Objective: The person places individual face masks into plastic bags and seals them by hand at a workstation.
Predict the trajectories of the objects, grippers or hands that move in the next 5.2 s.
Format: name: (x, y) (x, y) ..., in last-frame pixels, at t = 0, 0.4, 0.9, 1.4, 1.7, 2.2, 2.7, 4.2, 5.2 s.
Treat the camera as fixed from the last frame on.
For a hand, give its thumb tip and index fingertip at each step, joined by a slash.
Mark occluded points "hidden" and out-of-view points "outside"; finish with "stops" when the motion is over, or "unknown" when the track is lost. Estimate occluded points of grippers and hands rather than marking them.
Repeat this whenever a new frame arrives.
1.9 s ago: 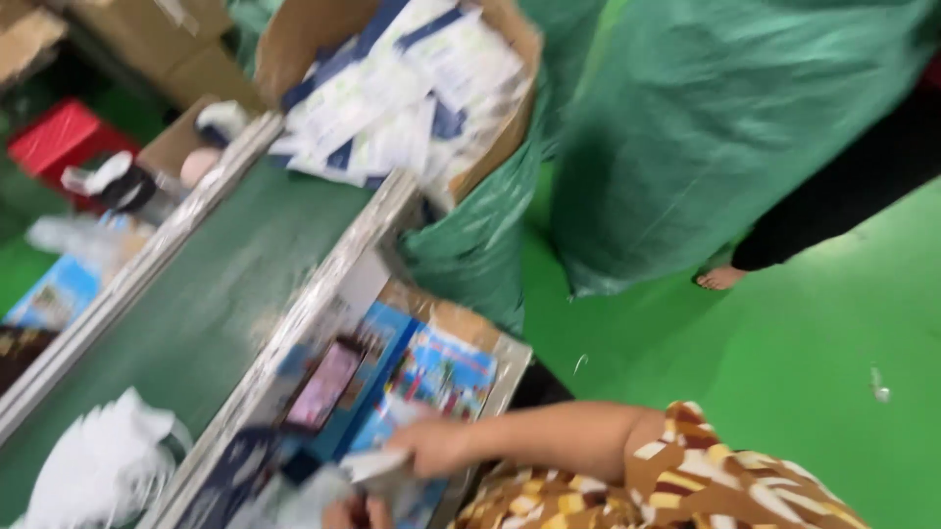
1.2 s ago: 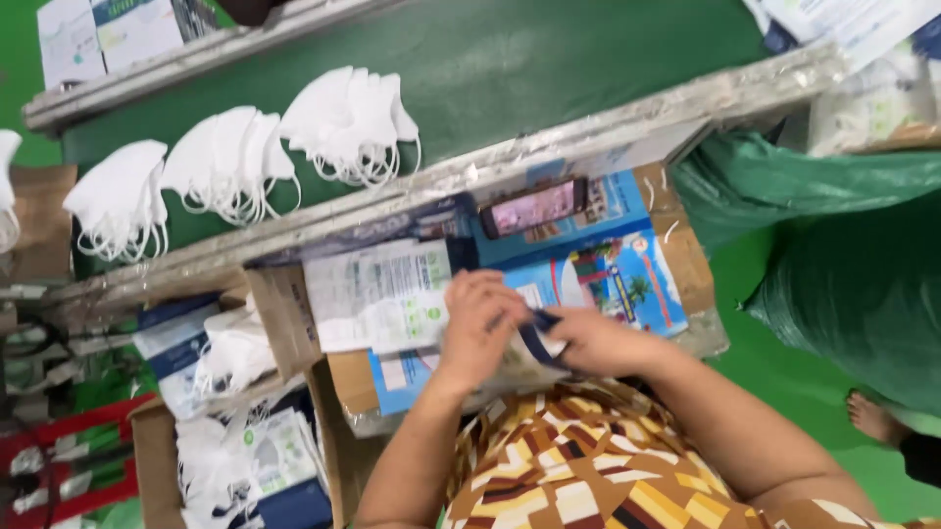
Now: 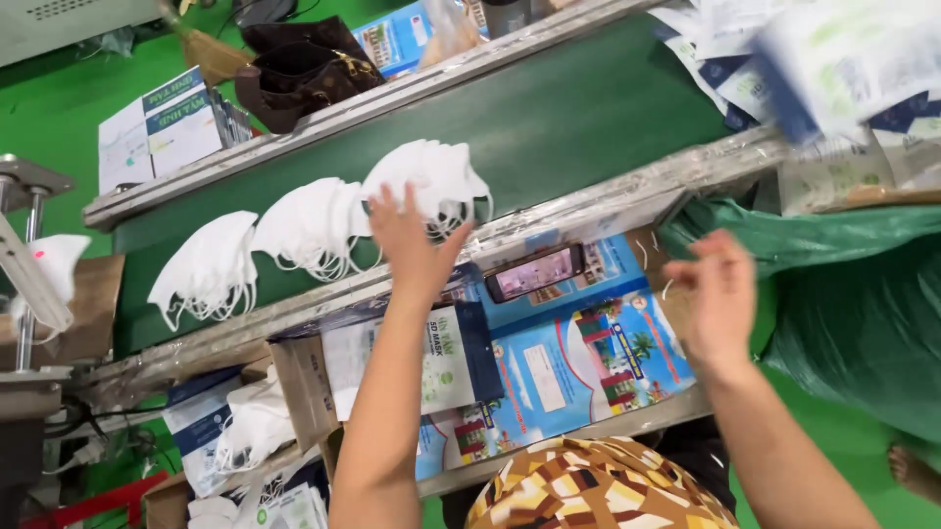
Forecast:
white and navy mask bag: (853, 59) (757, 23) hidden hidden hidden hidden hidden hidden hidden
stack of white face masks: (426, 184) (451, 203) (491, 370) (511, 360) (507, 367) (547, 333) (471, 394) hidden hidden
white and navy mask bag: (419, 360) (419, 360) (419, 360) (419, 360) (419, 360) (396, 372) (417, 361) (492, 408) hidden
left hand: (463, 229)/(406, 185) (441, 238)/(441, 219) (503, 406)/(480, 333) (516, 394)/(508, 327) (513, 397)/(512, 337) (458, 370)/(449, 346) (476, 369)/(465, 368) (471, 368)/(469, 366) (533, 362)/(493, 322)
right hand: (707, 258)/(703, 243) (589, 306)/(584, 284) (519, 398)/(508, 336) (515, 388)/(520, 347) (519, 389)/(516, 367) (579, 355)/(569, 337) (509, 394)/(503, 371) (520, 406)/(507, 377) (685, 271)/(669, 263)

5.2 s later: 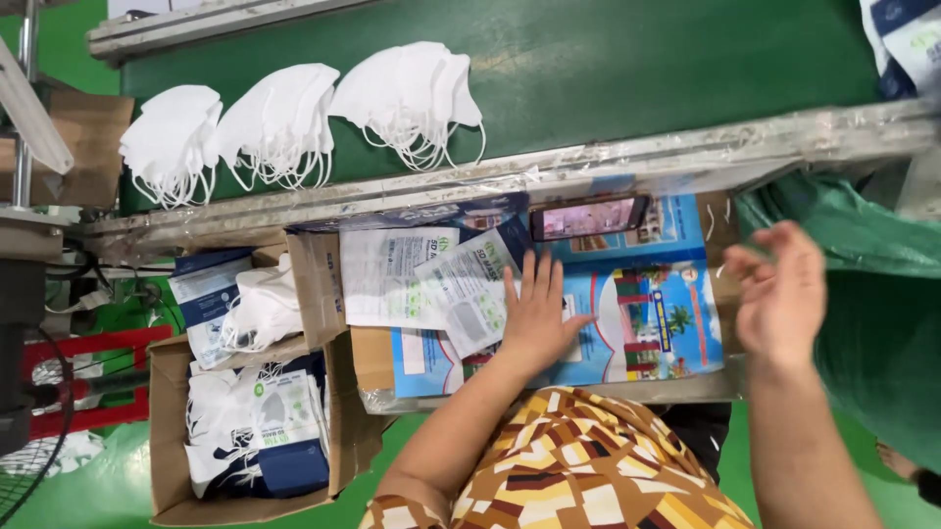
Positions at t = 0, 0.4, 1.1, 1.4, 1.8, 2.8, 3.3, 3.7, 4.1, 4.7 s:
stack of white face masks: (409, 98) (409, 98) (528, 63) (561, 140) (569, 293) (617, 298) (576, 314) (583, 299) (574, 318) hidden
white and navy mask bag: (478, 287) (409, 274) (474, 261) (474, 261) (474, 261) (457, 291) (455, 291) (525, 287) (553, 346) (568, 348)
left hand: (581, 308)/(548, 256) (466, 335)/(462, 289) (548, 101)/(528, 58) (527, 181)/(534, 158) (530, 325)/(514, 247) (504, 315)/(496, 287) (503, 295)/(495, 290) (539, 320)/(530, 318) (548, 308)/(538, 288) (551, 322)/(547, 306)
right hand: (790, 249)/(773, 237) (671, 261)/(661, 257) (613, 302)/(614, 291) (637, 298)/(631, 274) (586, 315)/(596, 278) (629, 302)/(635, 300) (597, 340)/(580, 315) (576, 313)/(581, 297) (568, 347)/(558, 332) (577, 353)/(567, 325)

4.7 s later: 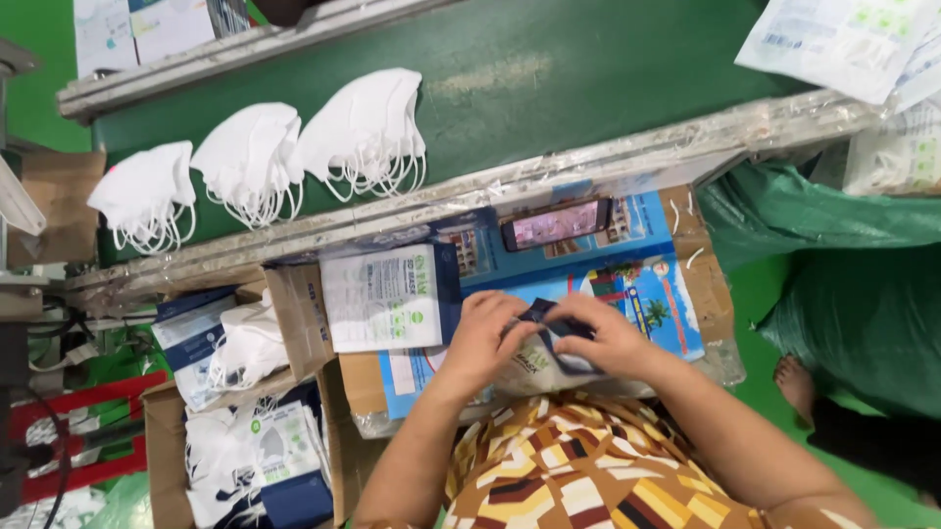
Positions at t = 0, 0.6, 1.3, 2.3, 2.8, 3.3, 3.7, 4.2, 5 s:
white and navy mask bag: (541, 353) (536, 346) (821, 52) stops
stack of white face masks: (362, 129) (362, 129) (471, 159) (546, 318) (642, 393) (555, 315) (500, 336) (541, 292) hidden
white and navy mask bag: (388, 298) (388, 298) (388, 298) (388, 298) (388, 298) (385, 307) (433, 315) (466, 317) (514, 363)
left hand: (530, 329)/(524, 313) (513, 314)/(516, 309) (453, 210)/(454, 178) (532, 344)/(540, 295) (458, 307)/(448, 281) (456, 299)/(451, 297) (508, 334)/(503, 319) (517, 326)/(513, 318) (509, 309)/(502, 312)
right hand: (559, 356)/(547, 330) (570, 325)/(575, 321) (624, 289)/(625, 250) (543, 349)/(546, 301) (599, 331)/(584, 319) (576, 334)/(560, 315) (516, 329)/(510, 320) (531, 309)/(531, 295) (532, 354)/(525, 341)

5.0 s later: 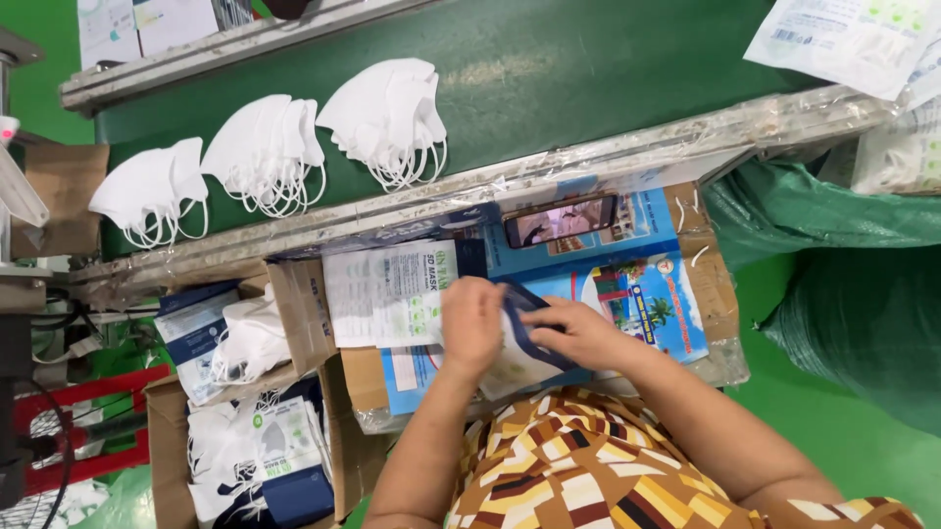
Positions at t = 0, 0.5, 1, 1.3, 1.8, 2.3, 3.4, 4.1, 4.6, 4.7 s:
white and navy mask bag: (518, 345) (539, 338) (790, 125) (848, 22) stops
stack of white face masks: (384, 116) (384, 116) (384, 116) (383, 70) (549, 295) (554, 308) (520, 358) (559, 292) (552, 340) hidden
white and navy mask bag: (404, 291) (404, 291) (404, 291) (404, 291) (404, 291) (404, 291) (408, 287) (489, 286) (523, 338) (528, 339)
left hand: (513, 299)/(505, 302) (526, 312)/(521, 308) (470, 197)/(444, 158) (397, 121)/(386, 89) (515, 330)/(505, 255) (531, 329)/(543, 283) (474, 292)/(467, 296) (513, 320)/(509, 321) (526, 319)/(523, 313) (520, 312)/(514, 303)
right hand: (536, 344)/(529, 331) (550, 322)/(549, 314) (722, 227)/(717, 219) (684, 243)/(675, 231) (569, 316)/(568, 278) (547, 333)/(550, 285) (543, 356)/(536, 329) (549, 296)/(553, 283) (546, 354)/(535, 343) (554, 351)/(538, 337)

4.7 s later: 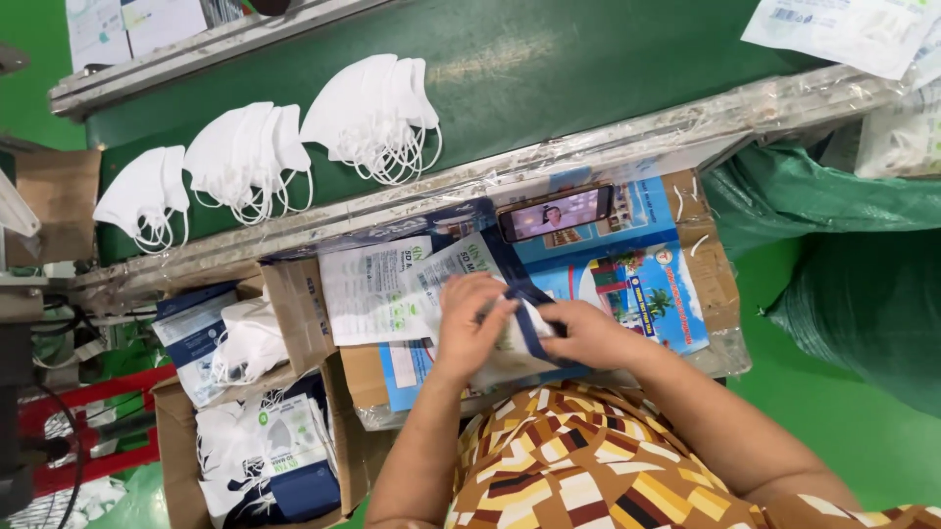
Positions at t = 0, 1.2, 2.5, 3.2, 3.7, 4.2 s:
white and navy mask bag: (515, 341) (799, 88) (857, 82) stops
stack of white face masks: (372, 113) (372, 113) (372, 113) (538, 281) (546, 307) (553, 331)
white and navy mask bag: (453, 275) (446, 294) (395, 294) stops
left hand: (514, 310)/(507, 300) (532, 305)/(511, 260) (433, 218)/(393, 170) (505, 298)/(507, 259) (530, 331)/(529, 270) (467, 301)/(451, 266)
right hand: (550, 347)/(534, 333) (782, 204)/(755, 188) (585, 301)/(583, 294) (573, 291)/(566, 245) (539, 330)/(538, 289) (581, 331)/(566, 319)

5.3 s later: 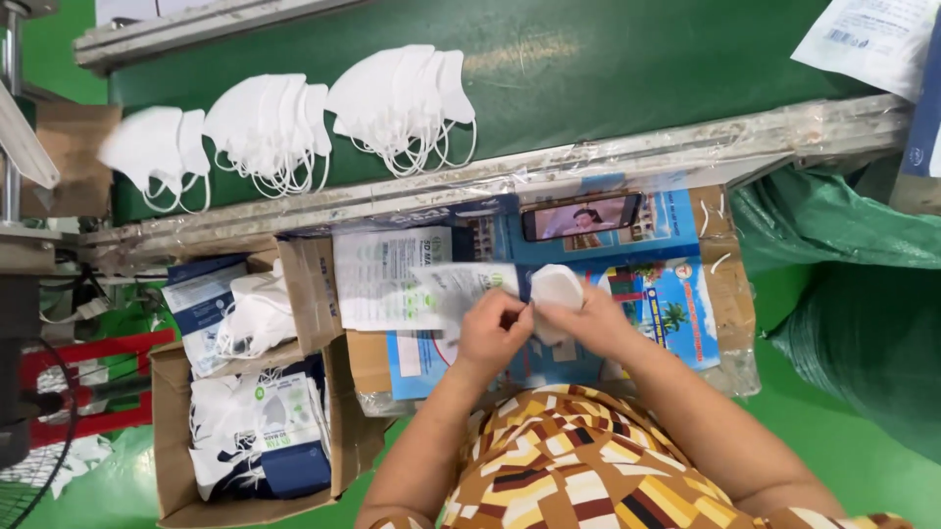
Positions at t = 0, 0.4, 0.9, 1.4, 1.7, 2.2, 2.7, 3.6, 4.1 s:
stack of white face masks: (556, 294) (542, 320) hidden hidden hidden hidden hidden hidden hidden
white and navy mask bag: (470, 297) (515, 338) (531, 348) (538, 341) (537, 342) (532, 325) (853, 32) stops
stack of white face masks: (401, 103) (401, 103) (401, 103) (401, 103) (401, 103) (401, 103) (385, 94) (546, 304) (568, 335)
left hand: (527, 311)/(519, 310) (518, 302)/(515, 302) (525, 323)/(523, 316) (526, 315)/(526, 305) (533, 320)/(533, 309) (509, 297)/(510, 291) (417, 131)/(367, 74) (531, 325)/(528, 256) (475, 292)/(459, 262)
right hand: (543, 311)/(541, 294) (552, 354)/(548, 331) (550, 342)/(541, 312) (559, 320)/(558, 310) (555, 317)/(552, 306) (567, 317)/(573, 308) (705, 248)/(701, 232) (543, 323)/(540, 287) (580, 334)/(561, 315)

